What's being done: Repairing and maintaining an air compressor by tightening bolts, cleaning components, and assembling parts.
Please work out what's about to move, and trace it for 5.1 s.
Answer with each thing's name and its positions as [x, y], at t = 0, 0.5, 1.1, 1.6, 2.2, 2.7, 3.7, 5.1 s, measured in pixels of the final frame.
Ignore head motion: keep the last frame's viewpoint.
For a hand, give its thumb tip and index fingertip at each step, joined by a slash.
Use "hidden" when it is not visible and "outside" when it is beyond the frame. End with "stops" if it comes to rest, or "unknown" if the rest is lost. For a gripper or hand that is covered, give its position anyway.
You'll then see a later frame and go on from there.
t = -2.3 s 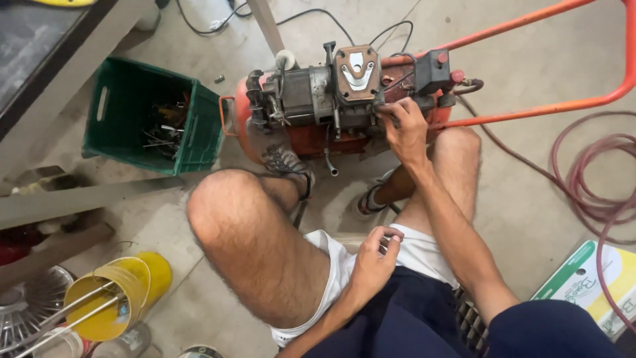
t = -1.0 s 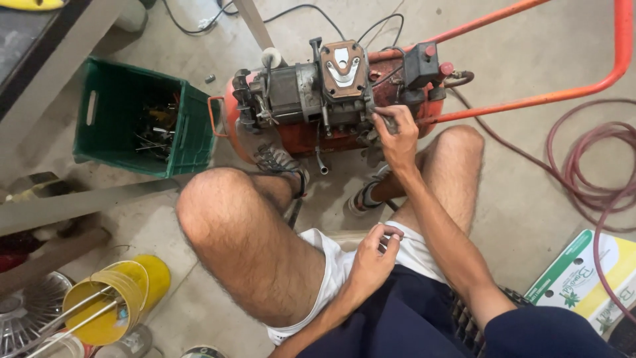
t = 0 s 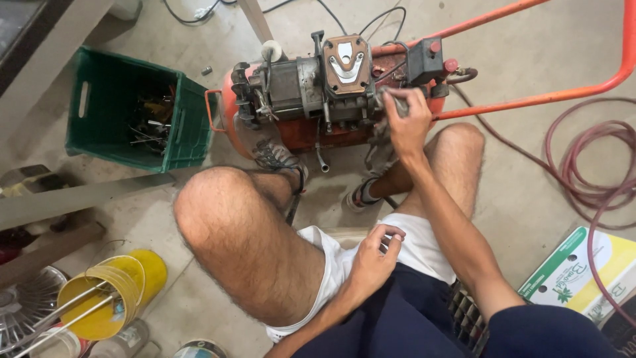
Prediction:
dirty grey rag: [383, 127] [382, 130] [390, 119] [389, 100] [391, 110] [393, 110] [356, 142] [348, 193]
right hand: [384, 96]/[389, 93] [375, 117]/[380, 115] [382, 103]/[384, 102] [380, 92]/[376, 80] [386, 102]/[380, 90] [384, 96]/[385, 87] [359, 129]/[366, 136] [357, 198]/[349, 184]

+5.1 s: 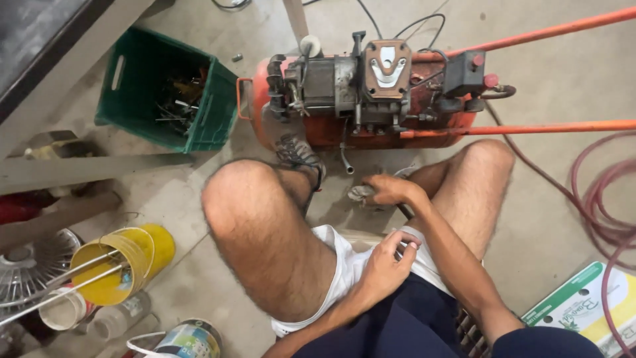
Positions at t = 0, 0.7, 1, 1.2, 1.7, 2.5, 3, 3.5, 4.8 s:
dirty grey rag: [362, 194] [361, 174] [346, 164] [346, 166] [348, 162] [359, 169] [360, 147] [356, 150] [352, 149]
right hand: [371, 200]/[363, 185] [361, 181]/[366, 172] [346, 174]/[340, 156] [349, 174]/[345, 160] [348, 172]/[346, 160] [357, 169]/[360, 158] [354, 133]/[359, 135] [350, 134]/[351, 140] [344, 146]/[354, 139]

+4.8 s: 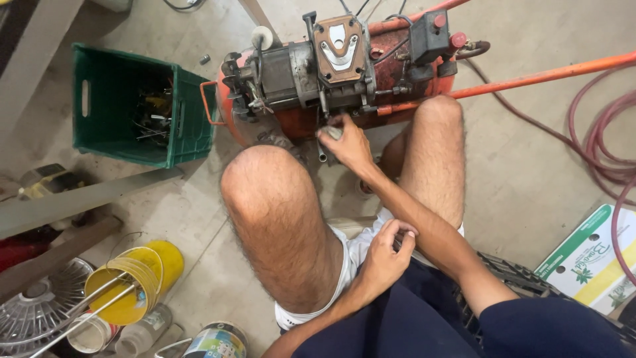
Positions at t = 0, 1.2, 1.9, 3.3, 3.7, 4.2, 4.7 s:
dirty grey rag: [333, 136] [342, 140] [333, 134] [334, 134] [336, 134] [353, 148] [369, 139]
left hand: [411, 237]/[413, 236] [413, 239]/[415, 238] [404, 233]/[407, 229] [347, 203]/[349, 197] [343, 201]/[343, 194] [204, 225]/[245, 211] [205, 222]/[247, 205]
right hand: [323, 135]/[334, 125] [331, 128]/[339, 126] [327, 116]/[325, 118] [328, 113]/[333, 115] [329, 113]/[333, 116] [343, 143]/[349, 145] [358, 121]/[370, 118]

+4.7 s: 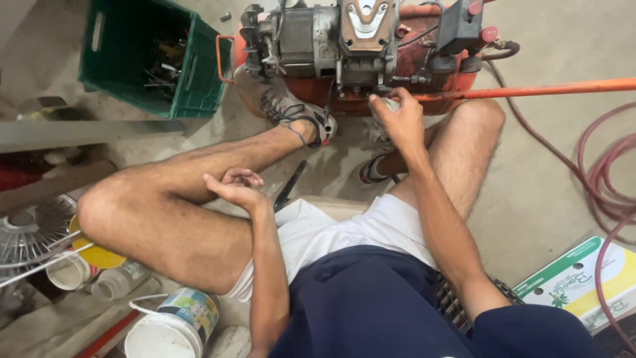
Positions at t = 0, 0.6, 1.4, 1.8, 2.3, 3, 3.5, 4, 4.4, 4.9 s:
dirty grey rag: [380, 121] [383, 126] [370, 134] [372, 136] [374, 131] [378, 129] [370, 134] [373, 132] [377, 133] [342, 194]
left hand: [204, 179]/[248, 170] [404, 210]/[414, 220] [429, 226]/[434, 229] [424, 221]/[429, 225] [422, 220]/[429, 224] [421, 219]/[430, 225] [420, 219]/[428, 225] [416, 216]/[424, 220] [372, 224]/[379, 209] [141, 157]/[141, 153]
right hand: [371, 101]/[384, 100] [382, 101]/[384, 103] [390, 109]/[381, 112] [389, 110]/[387, 114] [386, 108]/[384, 112] [386, 108]/[385, 113] [387, 108]/[382, 116] [386, 109]/[386, 119] [387, 108]/[386, 116] [346, 204]/[326, 179]

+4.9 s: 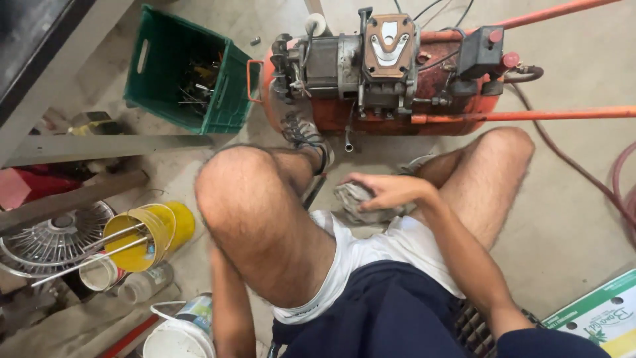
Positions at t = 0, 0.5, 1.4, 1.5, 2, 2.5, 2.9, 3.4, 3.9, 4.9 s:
dirty grey rag: [360, 203] [349, 210] [288, 60] [315, 51] [308, 48] [348, 17] [335, 45] [316, 50] [312, 61] [314, 61]
left hand: [178, 156]/[179, 153] [241, 164]/[241, 160] [300, 73]/[294, 54] [333, 87]/[335, 74] [327, 35]/[328, 15] [348, 22]/[351, 3] [345, 52]/[345, 44] [341, 73]/[345, 57] [350, 89]/[352, 75] [348, 84]/[348, 75]
right hand: [363, 212]/[345, 188] [335, 190]/[339, 192] [360, 180]/[361, 170] [362, 178]/[361, 170] [361, 178]/[363, 167] [361, 175]/[363, 166] [365, 178]/[364, 166] [362, 176]/[364, 167] stops

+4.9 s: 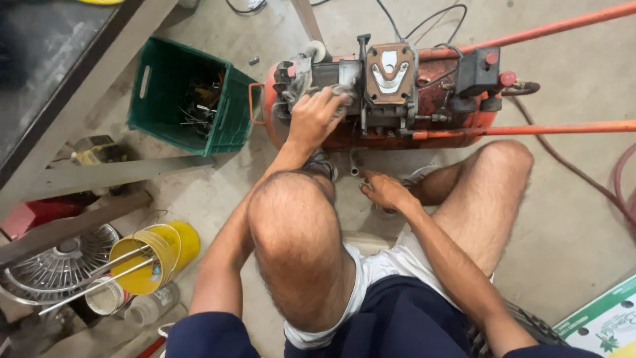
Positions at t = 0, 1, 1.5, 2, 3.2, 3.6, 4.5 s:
dirty grey rag: [310, 87] [317, 66] [338, 64] [323, 58] [292, 88] [251, 83] [273, 128]
left hand: [345, 107]/[344, 99] [333, 81]/[342, 67] [342, 69]/[352, 64] [330, 60]/[338, 56] [317, 120]/[317, 115] [248, 81]/[245, 57] [285, 149]/[283, 142]
right hand: [363, 189]/[365, 179] [368, 188]/[371, 181] [372, 189]/[373, 182] [376, 187]/[377, 177] [371, 181]/[376, 167] [369, 180]/[374, 166] [367, 179]/[370, 169]

